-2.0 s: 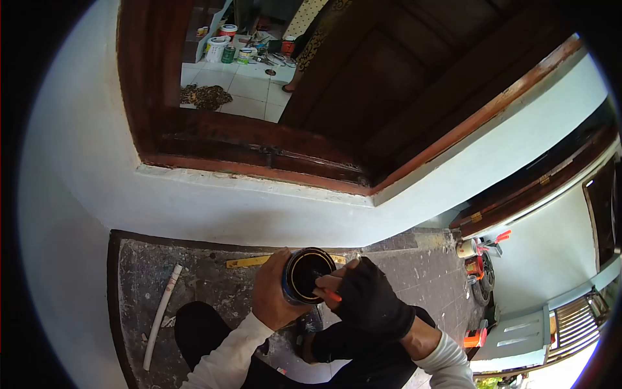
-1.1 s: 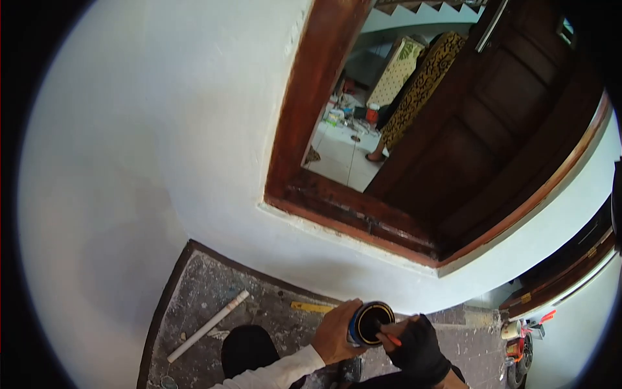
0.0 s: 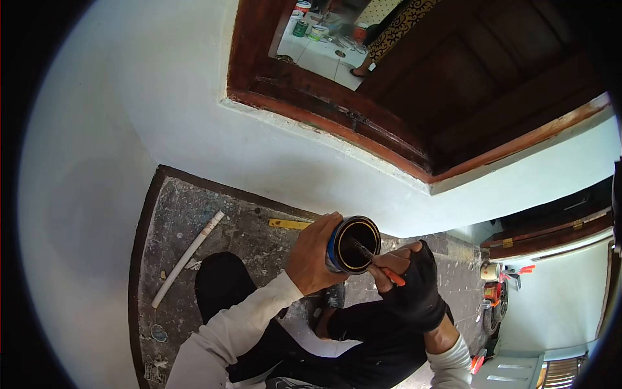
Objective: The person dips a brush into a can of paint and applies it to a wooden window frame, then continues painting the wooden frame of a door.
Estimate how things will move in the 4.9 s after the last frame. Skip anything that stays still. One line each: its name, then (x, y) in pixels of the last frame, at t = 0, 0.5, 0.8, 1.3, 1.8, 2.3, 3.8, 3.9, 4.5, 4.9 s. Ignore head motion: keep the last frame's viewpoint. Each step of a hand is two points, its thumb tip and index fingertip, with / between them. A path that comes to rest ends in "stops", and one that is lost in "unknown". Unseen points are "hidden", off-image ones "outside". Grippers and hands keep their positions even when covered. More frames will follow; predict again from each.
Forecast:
open blue paint can: (353, 245) (355, 245) (357, 246) (352, 242) (347, 239) (343, 236) (325, 229) (325, 229) (327, 236) (329, 237)
paintbrush with orange-tipped handle: (377, 262) (379, 263) (379, 258) (377, 256) (373, 252) (373, 250) (404, 112) (389, 104) (400, 121) (391, 116)
left hand: (348, 271)/(337, 216) (350, 270)/(341, 217) (351, 271)/(343, 216) (347, 269)/(337, 213) (342, 265)/(329, 210) (339, 262)/(326, 208) (328, 254)/(300, 203) (328, 254)/(300, 203) (329, 262)/(301, 208) (329, 263)/(304, 210)
right hand: (372, 272)/(378, 262) (374, 270)/(380, 262) (377, 267)/(383, 258) (375, 267)/(382, 259) (370, 263)/(376, 254) (372, 261)/(377, 253) (435, 103)/(428, 105) (411, 95)/(410, 95) (403, 121)/(410, 115) (407, 113)/(412, 106)

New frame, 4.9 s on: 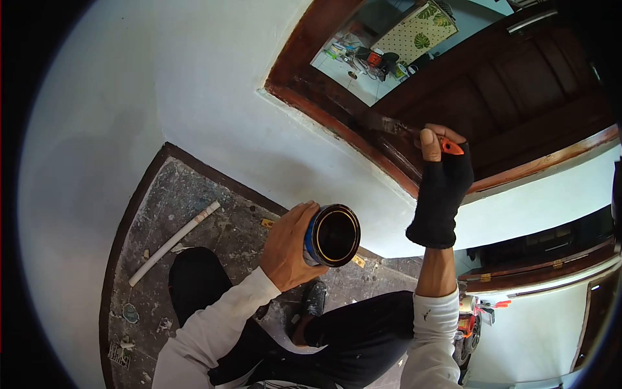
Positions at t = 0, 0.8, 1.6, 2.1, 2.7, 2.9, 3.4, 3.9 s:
paintbrush with orange-tipped handle: (411, 133) (396, 132) (393, 136) (387, 150) (377, 134) (346, 113) (371, 138) (396, 160)
right hand: (425, 133)/(428, 129) (414, 126)/(413, 129) (402, 144)/(412, 135) (392, 156)/(402, 149) (385, 142)/(397, 127) (348, 122)/(355, 105) (373, 145)/(382, 131) (399, 167)/(408, 158)

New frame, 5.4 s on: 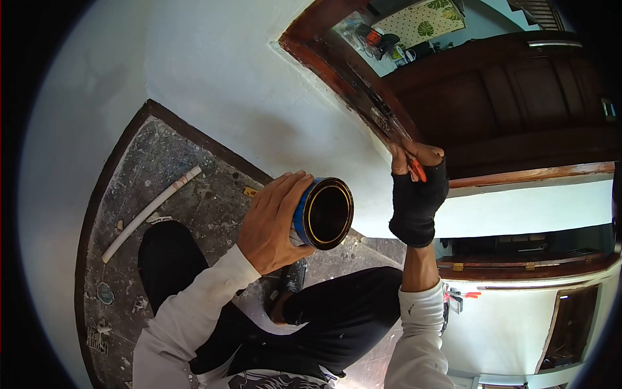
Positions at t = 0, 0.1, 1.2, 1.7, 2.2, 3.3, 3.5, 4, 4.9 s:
paintbrush with orange-tipped handle: (399, 144) (402, 148) (419, 178) (426, 188) (435, 202) (442, 200) (437, 205) (411, 133) (381, 110)
right hand: (388, 150)/(404, 145) (392, 155)/(407, 150) (413, 184)/(425, 183) (421, 194)/(431, 192) (432, 211)/(443, 210) (436, 214)/(447, 212) (438, 215)/(448, 212) (409, 141)/(426, 132) (385, 119)/(392, 107)

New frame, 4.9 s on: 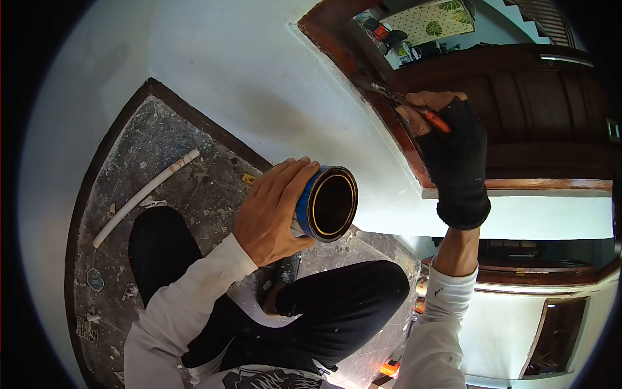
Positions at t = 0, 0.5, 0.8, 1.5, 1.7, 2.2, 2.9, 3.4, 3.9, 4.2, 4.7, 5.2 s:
open blue paint can: (327, 203) (327, 204) (326, 204) (328, 205) (328, 206) (329, 206) (330, 207) (331, 209) (333, 212) (334, 212) (335, 213) (332, 207)
paintbrush with orange-tipped handle: (401, 104) (409, 118) (413, 129) (422, 148) (425, 153) (429, 168) (433, 180) (435, 187) (438, 192) (439, 194) (448, 198) (464, 187)
left hand: (314, 233)/(316, 166) (313, 232)/(317, 166) (312, 233)/(317, 167) (314, 234)/(320, 168) (314, 235)/(321, 170) (314, 234)/(321, 170) (316, 235)/(324, 172) (316, 236)/(325, 173) (318, 237)/(328, 176) (318, 238)/(330, 177) (319, 238)/(331, 178) (315, 235)/(324, 171)
right hand: (404, 114)/(413, 103) (408, 127)/(418, 120) (412, 138)/(420, 125) (420, 156)/(427, 146) (421, 160)/(428, 150) (426, 171)/(432, 163) (428, 182)/(436, 177) (432, 192)/(440, 186) (436, 198)/(443, 192) (436, 201)/(444, 196) (446, 211)/(454, 207) (464, 192)/(474, 192)

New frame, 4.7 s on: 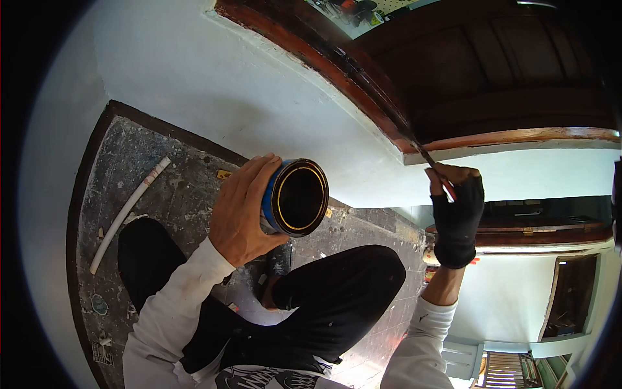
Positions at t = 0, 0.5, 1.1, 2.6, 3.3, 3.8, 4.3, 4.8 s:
open blue paint can: (295, 197) (291, 192) (268, 184) (265, 186) (275, 192) (278, 193) (284, 193) (290, 195)
paintbrush with orange-tipped handle: (430, 161) (445, 145) (311, 29) (303, 37) (368, 96) (400, 134) (420, 159) (427, 169)
left hand: (287, 227)/(279, 160) (281, 224)/(269, 154) (265, 219)/(239, 145) (269, 221)/(237, 148) (273, 225)/(247, 153) (273, 225)/(252, 154) (280, 224)/(262, 155) (281, 227)/(268, 157)
right hand: (430, 176)/(437, 171) (445, 151)/(458, 150) (304, 34)/(328, 26) (293, 47)/(312, 31) (359, 102)/(374, 96) (396, 136)/(408, 132) (418, 165)/(427, 161) (429, 180)/(438, 178)

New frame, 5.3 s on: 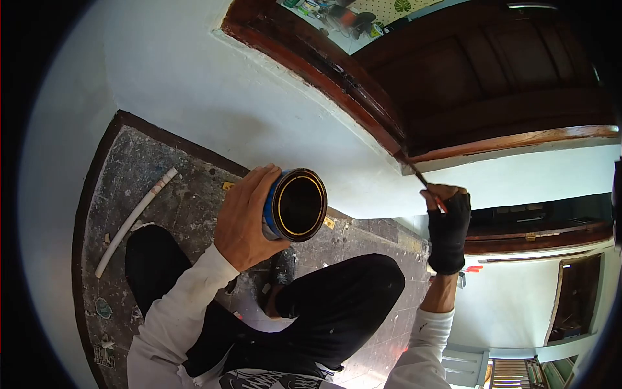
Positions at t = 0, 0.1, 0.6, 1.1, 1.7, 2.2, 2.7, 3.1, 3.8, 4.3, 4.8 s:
open blue paint can: (294, 205) (296, 205) (292, 203) (289, 200) (291, 202) (293, 202) (292, 202) (290, 202) (292, 202) (286, 198) (278, 195)
paintbrush with orange-tipped handle: (423, 181) (427, 178) (423, 176) (430, 181) (432, 177) (439, 169) (439, 162) (433, 178) (434, 167) (432, 138) (440, 162)
left hand: (286, 234)/(277, 170) (288, 234)/(278, 169) (286, 232)/(274, 167) (283, 230)/(271, 165) (285, 231)/(272, 167) (287, 232)/(273, 167) (287, 232)/(271, 166) (285, 232)/(270, 166) (287, 232)/(272, 164) (283, 227)/(262, 160) (276, 225)/(252, 158)
right hand: (425, 195)/(433, 189) (425, 191)/(433, 184) (417, 184)/(426, 174) (429, 193)/(437, 189) (430, 190)/(438, 184) (438, 176)/(447, 172) (438, 162)/(445, 160) (434, 188)/(442, 182) (434, 176)/(443, 170) (445, 137)/(447, 142) (450, 159)/(452, 164)

